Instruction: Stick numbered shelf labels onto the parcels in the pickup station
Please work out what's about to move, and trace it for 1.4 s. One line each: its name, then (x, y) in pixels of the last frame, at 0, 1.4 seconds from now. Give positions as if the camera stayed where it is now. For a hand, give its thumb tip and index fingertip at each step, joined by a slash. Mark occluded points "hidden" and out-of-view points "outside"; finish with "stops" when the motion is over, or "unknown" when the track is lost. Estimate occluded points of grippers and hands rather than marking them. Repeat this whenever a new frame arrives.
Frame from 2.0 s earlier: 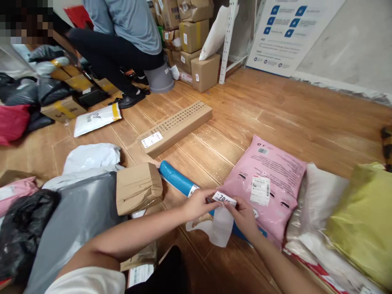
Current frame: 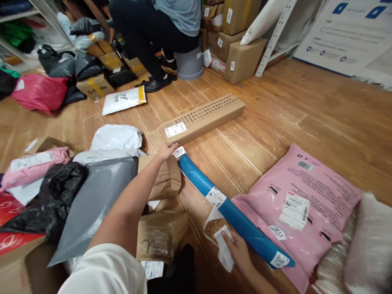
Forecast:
white label backing strip: (222, 243) (211, 227)
left hand: (177, 144)/(177, 150) (188, 138)/(178, 136)
right hand: (223, 232)/(222, 240) (211, 223)/(210, 232)

